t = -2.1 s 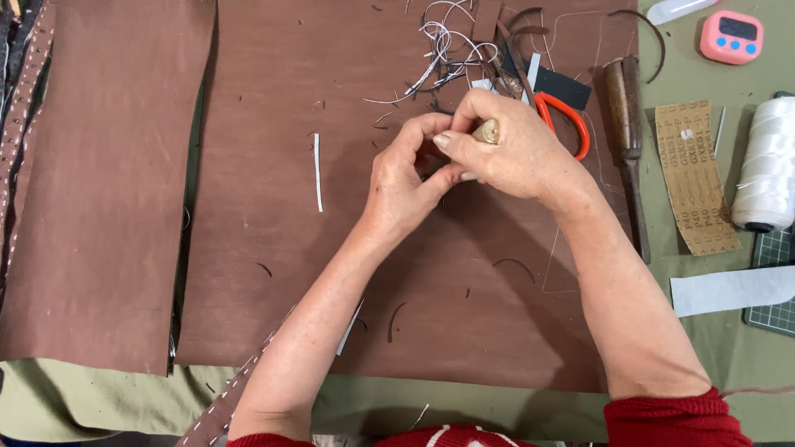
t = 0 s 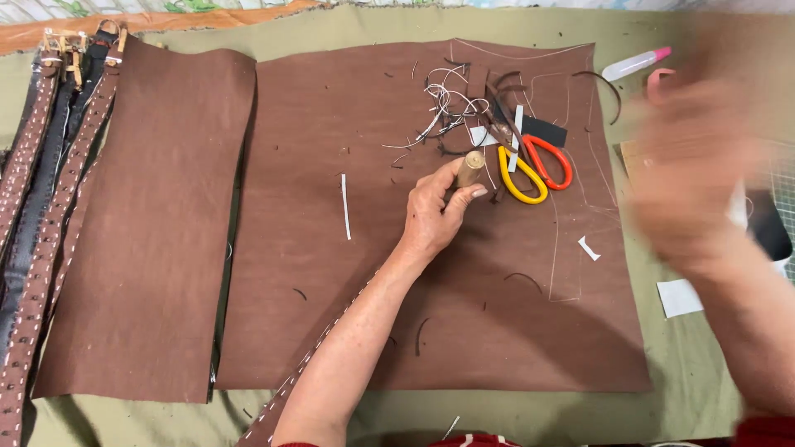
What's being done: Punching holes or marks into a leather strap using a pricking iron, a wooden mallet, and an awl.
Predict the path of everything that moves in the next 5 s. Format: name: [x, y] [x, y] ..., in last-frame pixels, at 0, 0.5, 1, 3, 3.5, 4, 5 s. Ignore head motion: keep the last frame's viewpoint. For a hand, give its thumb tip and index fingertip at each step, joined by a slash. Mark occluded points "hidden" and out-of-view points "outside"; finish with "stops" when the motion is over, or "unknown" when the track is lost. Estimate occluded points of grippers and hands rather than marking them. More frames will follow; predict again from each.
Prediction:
wooden-handled chisel used as a mallet: [727, 62] [489, 153] [488, 153] [717, 72] [482, 161] [495, 157] [496, 145]
left hand: [479, 188]/[477, 171] [478, 187]/[475, 171] [478, 187]/[464, 185] [472, 188]/[466, 171] [473, 188]/[461, 178] [475, 193]/[468, 175] [473, 191]/[467, 172]
right hand: [617, 127]/[638, 89] [574, 157]/[557, 139] [547, 159]/[545, 121] [601, 123]/[605, 121] [608, 137]/[601, 145] [571, 165]/[558, 143] [551, 185]/[533, 142]

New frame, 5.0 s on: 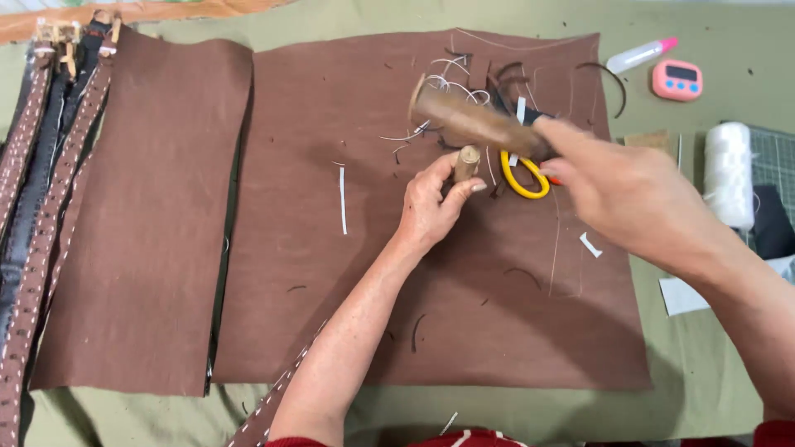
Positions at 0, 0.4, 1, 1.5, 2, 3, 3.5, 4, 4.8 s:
wooden-handled chisel used as a mallet: [504, 132] [488, 157] [484, 165] [507, 125] [521, 123] [488, 151] [486, 165] [495, 149] [531, 146]
left hand: [480, 180]/[473, 161] [481, 180]/[466, 171] [479, 180]/[447, 192] [479, 181]/[472, 162] [479, 182]/[471, 170] [478, 179]/[467, 172] [474, 179]/[450, 185] [475, 179]/[462, 177] [473, 177]/[466, 166]
right hand: [563, 173]/[544, 128] [585, 167]/[568, 160] [542, 192]/[530, 145] [569, 160]/[557, 116] [568, 173]/[562, 141] [573, 137]/[604, 143] [561, 180]/[543, 140] [566, 166]/[571, 159] [618, 152]/[606, 138]

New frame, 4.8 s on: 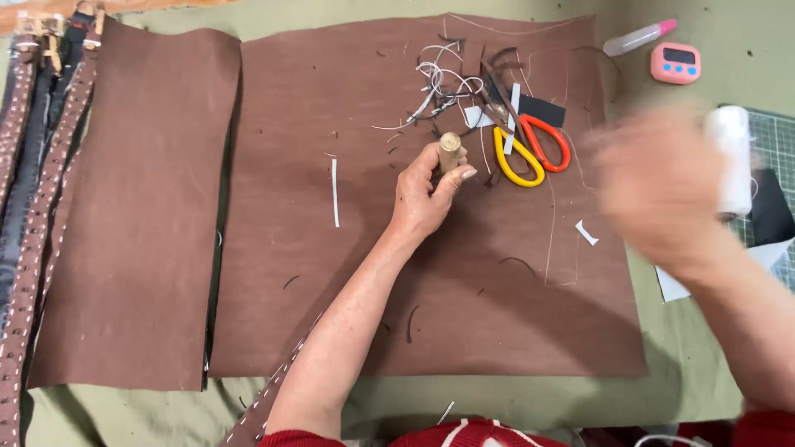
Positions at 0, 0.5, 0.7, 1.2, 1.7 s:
wooden-handled chisel used as a mallet: [526, 138] [544, 136] [580, 141] [587, 144] [596, 153]
left hand: [467, 170]/[461, 159] [466, 172]/[459, 159] [465, 172]/[459, 155] [463, 171]/[447, 142] [406, 146]/[397, 124]
right hand: [612, 142]/[600, 129] [580, 178]/[581, 171] [597, 186]/[602, 172] [604, 183]/[613, 170] [582, 195]/[583, 183]

